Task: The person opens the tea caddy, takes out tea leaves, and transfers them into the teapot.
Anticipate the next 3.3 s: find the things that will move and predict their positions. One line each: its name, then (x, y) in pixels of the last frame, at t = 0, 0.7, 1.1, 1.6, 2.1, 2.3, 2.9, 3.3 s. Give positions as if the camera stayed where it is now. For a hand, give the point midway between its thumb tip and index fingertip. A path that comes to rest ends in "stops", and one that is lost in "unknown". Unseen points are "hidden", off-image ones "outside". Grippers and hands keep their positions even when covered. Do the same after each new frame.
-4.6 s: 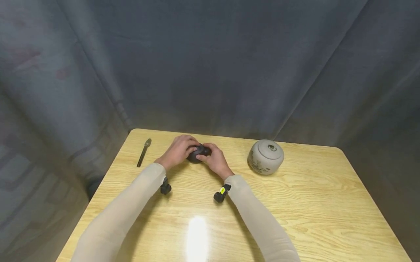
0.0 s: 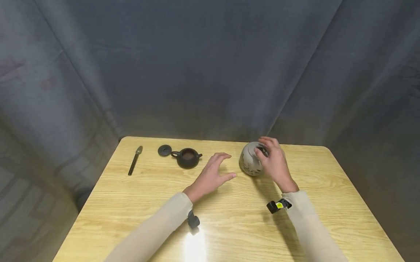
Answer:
gray caddy lid with ring pull: (257, 149) (256, 150) (256, 150) (256, 149) (256, 149) (257, 149) (256, 149) (273, 124)
left hand: (236, 165) (250, 155) (258, 152) stops
right hand: (260, 145) (263, 147) (264, 148) (262, 148) (263, 150) (264, 150) (264, 148) (280, 126)

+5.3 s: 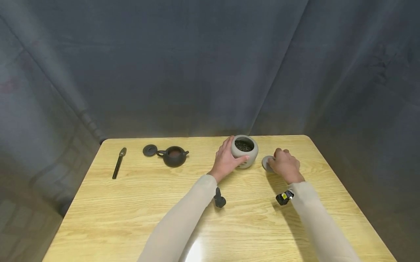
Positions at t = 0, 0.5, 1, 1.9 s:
left hand: (244, 145) (242, 143) (216, 152) (139, 162)
right hand: (277, 160) (271, 156) (264, 153) (249, 146)

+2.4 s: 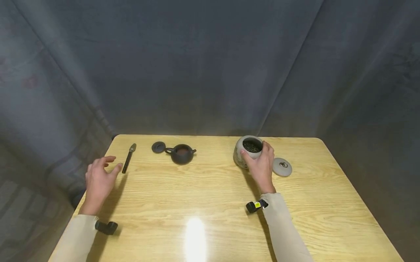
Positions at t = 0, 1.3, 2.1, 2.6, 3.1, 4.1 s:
gray ceramic tea caddy: (249, 153) (250, 153) (241, 152) (231, 153) (227, 154) (226, 154)
dark tea spoon: (129, 158) (128, 158) (124, 146) (153, 143) (180, 140) (215, 141)
left hand: (117, 162) (119, 173) (115, 158) (140, 152) (165, 146) (210, 139)
right hand: (256, 146) (256, 147) (248, 146) (237, 147) (233, 147) (232, 147)

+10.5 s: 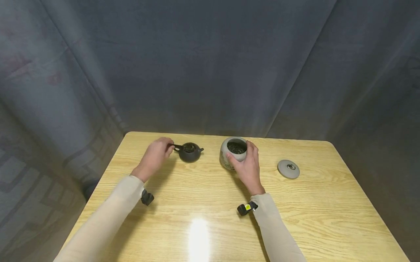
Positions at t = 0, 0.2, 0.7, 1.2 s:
dark tea spoon: (178, 146) (181, 147) (180, 140) (189, 136)
left hand: (174, 147) (177, 147) (175, 140) (180, 136)

